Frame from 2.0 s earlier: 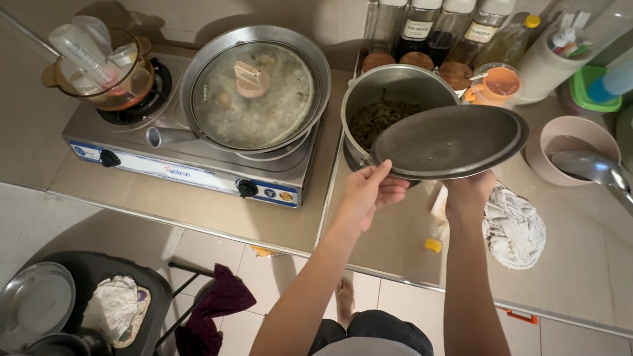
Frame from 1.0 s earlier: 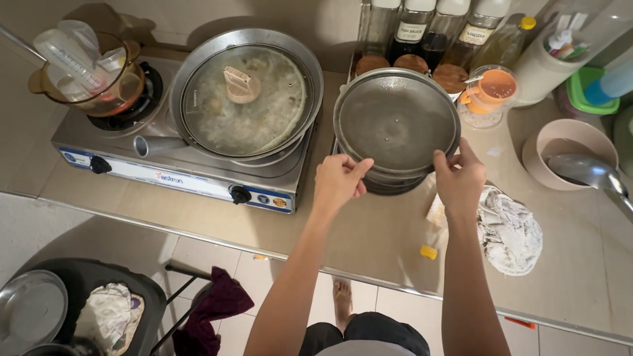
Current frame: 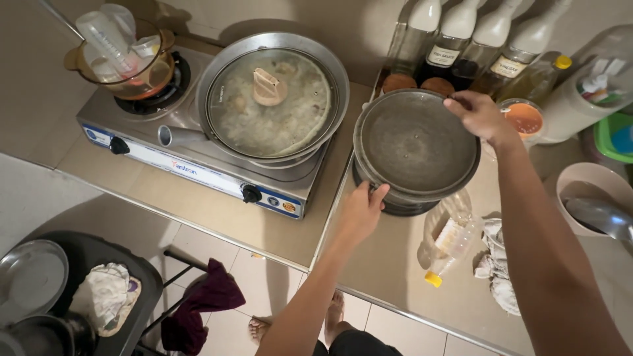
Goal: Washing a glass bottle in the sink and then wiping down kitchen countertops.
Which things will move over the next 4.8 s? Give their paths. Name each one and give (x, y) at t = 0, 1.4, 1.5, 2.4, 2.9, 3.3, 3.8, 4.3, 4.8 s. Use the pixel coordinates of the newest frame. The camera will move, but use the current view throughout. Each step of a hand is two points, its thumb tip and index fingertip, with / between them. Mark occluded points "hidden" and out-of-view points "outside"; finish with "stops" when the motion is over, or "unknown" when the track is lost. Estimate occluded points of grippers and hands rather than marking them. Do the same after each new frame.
dark metal pot lid: (417, 141) (207, 287) (156, 288) (25, 255) (35, 266) (28, 263) (29, 274) stops
large metal pot with wire handle: (413, 151) (148, 323) (95, 327) (10, 267) (32, 273) (33, 267) (44, 275) stops
left hand: (386, 186)/(377, 195) (135, 343)/outside outside outside outside/(9, 324) outside/(9, 315) outside outside outside
right hand: (446, 102)/(451, 98) (252, 232)/(268, 213) (207, 231)/(223, 210) (62, 217)/(65, 200) (73, 227)/(79, 212) (73, 227)/(80, 211) (98, 286)/(109, 292) (103, 297)/(119, 305) (79, 320)/(95, 316)

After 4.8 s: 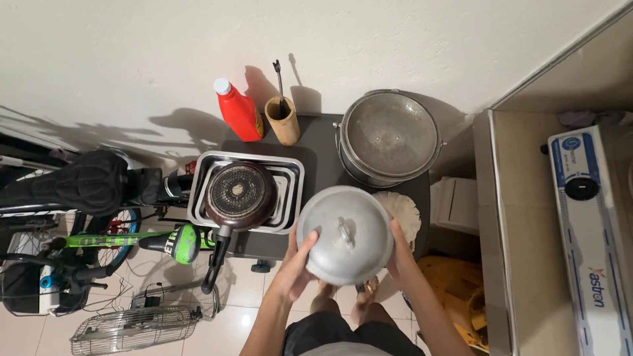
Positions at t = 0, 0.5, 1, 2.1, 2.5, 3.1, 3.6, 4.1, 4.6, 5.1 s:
large metal pot with wire handle: (389, 141) (389, 141) (389, 141) (389, 141) (388, 160) (383, 159) (363, 162) stops
small silver pot with lid: (344, 234) (394, 162) (415, 102) (411, 108) stops
stacked steel trays holding a frying pan: (245, 193) (245, 193) (245, 193) (245, 193) (245, 193) (245, 193) (245, 193) (253, 197) (270, 191) (270, 185)
square pot holder topped with white rag: (402, 216) (402, 216) (402, 216) (402, 216) (402, 216) (402, 216) (391, 220) (384, 226) (372, 221) (367, 218)
left hand: (312, 235)/(300, 222) (355, 149)/(337, 147) (388, 81)/(360, 99) (348, 145)/(341, 144) (363, 153)/(354, 144) (360, 156)/(346, 149) (277, 224)/(276, 225) (289, 225)/(275, 227) (299, 226)/(289, 229) (221, 130)/(178, 108)
right hand: (397, 221)/(379, 209) (464, 158)/(421, 150) (480, 96)/(439, 100) (456, 131)/(448, 129) (445, 142)/(443, 133) (443, 150)/(451, 140) (375, 230)/(380, 215) (387, 239)/(413, 225) (372, 234)/(399, 228) (258, 148)/(276, 110)

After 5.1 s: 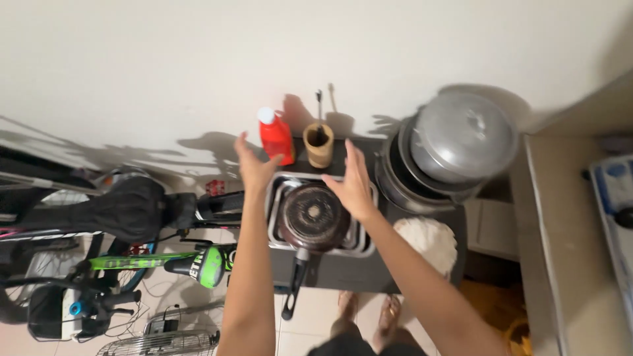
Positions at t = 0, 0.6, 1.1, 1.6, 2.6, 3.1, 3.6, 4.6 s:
red bottle with white cap: (276, 138) (322, 125) (334, 129) stops
bamboo utensil holder: (318, 144) (360, 140) (369, 133) (364, 126) (371, 142) stops
square pot holder topped with white rag: (426, 246) (426, 246) (426, 246) (426, 246) (426, 246) (420, 264) (430, 272) (430, 272)
left hand: (282, 155)/(243, 132) (330, 133)/(311, 117) (334, 143)/(315, 124) (270, 182)/(263, 173) (260, 227)/(256, 226) (240, 238)/(228, 233) (467, 331)/(482, 318) outside
right hand: (324, 175)/(348, 138) (350, 143)/(370, 118) (359, 143)/(388, 111) (357, 130)/(382, 96) (362, 229)/(366, 208) (400, 290)/(411, 261) (415, 308)/(435, 296) outside

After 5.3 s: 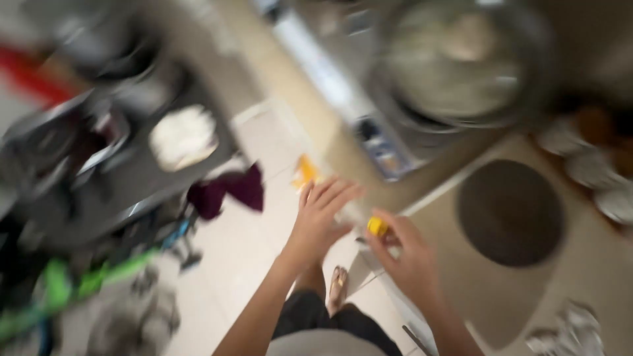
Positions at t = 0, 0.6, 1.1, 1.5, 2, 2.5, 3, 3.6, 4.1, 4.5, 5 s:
empty clear plastic bottle with yellow cap: (368, 220) (299, 151) (313, 124) hidden hidden hidden hidden hidden hidden hidden hidden
beige trash bin lid: (302, 104) (302, 104) (296, 135) (302, 135) (305, 136) hidden hidden hidden hidden hidden hidden
round dark metal plate: (510, 213) (510, 213) (510, 213) (510, 213) (510, 213) (510, 213) (510, 213) (538, 204) (505, 206) (453, 202) (482, 198)
white wiping cloth: (566, 334) (566, 334) (566, 334) (566, 334) (566, 334) (566, 334) (566, 334) (610, 322) (593, 231) (563, 240) (476, 198)
left hand: (350, 230)/(358, 193) (231, 143)/(228, 130) (240, 99)/(243, 90) (250, 88)/(253, 79) (261, 91)/(263, 81) (270, 153)/(277, 145) (346, 224)/(360, 219) (492, 183)/(499, 167) (457, 193)/(456, 182) (419, 182)/(415, 185) (450, 190)/(447, 179)
right hand: (366, 235)/(374, 213) (304, 166)/(312, 164) (322, 132)/(330, 131) (321, 127)/(326, 125) (321, 126)/(320, 122) (275, 203)/(283, 192) (401, 278)/(413, 269) (607, 303)/(629, 297) (566, 214)/(592, 205) (580, 239)/(603, 234) (450, 204)/(460, 181)

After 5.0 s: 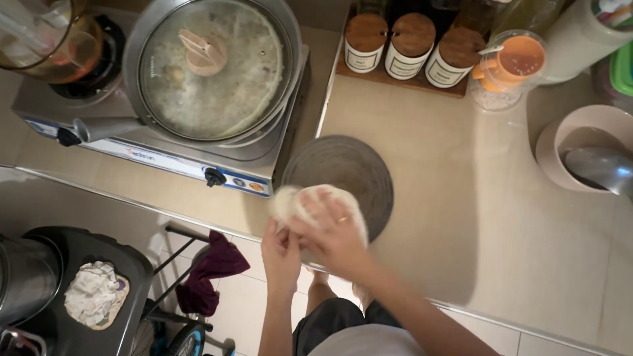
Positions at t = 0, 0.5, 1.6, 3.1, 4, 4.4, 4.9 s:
round dark metal plate: (337, 192) (337, 198) (237, 270) (275, 266) (474, 230) (554, 242) (570, 261)
white wiping cloth: (320, 215) (325, 189) (331, 186) (464, 151) outside outside (523, 199)
left hand: (295, 228)/(291, 215) (299, 230)/(292, 217) (191, 332)/(181, 315) (228, 306)/(226, 288) (426, 254)/(411, 234) (519, 258)/(503, 249) (442, 181)/(439, 180)
right hand: (306, 239)/(291, 220) (312, 208)/(306, 193) (306, 203)/(299, 186) (438, 146)/(443, 129) outside outside (515, 179)/(535, 159)

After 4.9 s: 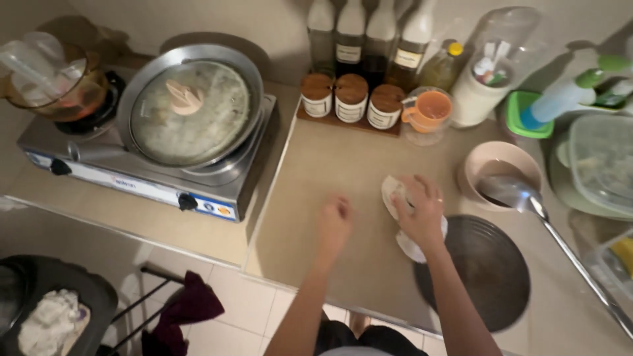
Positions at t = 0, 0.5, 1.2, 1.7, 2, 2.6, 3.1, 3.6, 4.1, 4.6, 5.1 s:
white wiping cloth: (412, 218) (413, 223) (413, 223) (413, 223) (413, 223) (413, 223) (358, 157) (312, 122) (358, 135) (391, 205) (419, 207)
wooden tray with three spice jars: (350, 102) (350, 102) (340, 105) (332, 135) (319, 167) (290, 208) (283, 208) (286, 219) (288, 221) (302, 210) (317, 201)
left hand: (348, 205)/(347, 204) (303, 140)/(287, 122) (299, 135)/(290, 129) (303, 180)/(287, 175) (290, 223)/(274, 208) (236, 253)/(236, 238) (224, 248)/(227, 241) (230, 250)/(229, 244) (232, 251)/(231, 245) (245, 233)/(240, 225) (252, 235)/(248, 226)
right hand: (394, 197)/(402, 180) (383, 147)/(385, 144) (392, 145)/(394, 137) (395, 152)/(392, 144) (386, 176)/(382, 167) (369, 233)/(361, 218) (344, 167)/(328, 155) (299, 133)/(286, 120) (347, 142)/(337, 124) (385, 211)/(374, 191) (443, 169)/(448, 156)

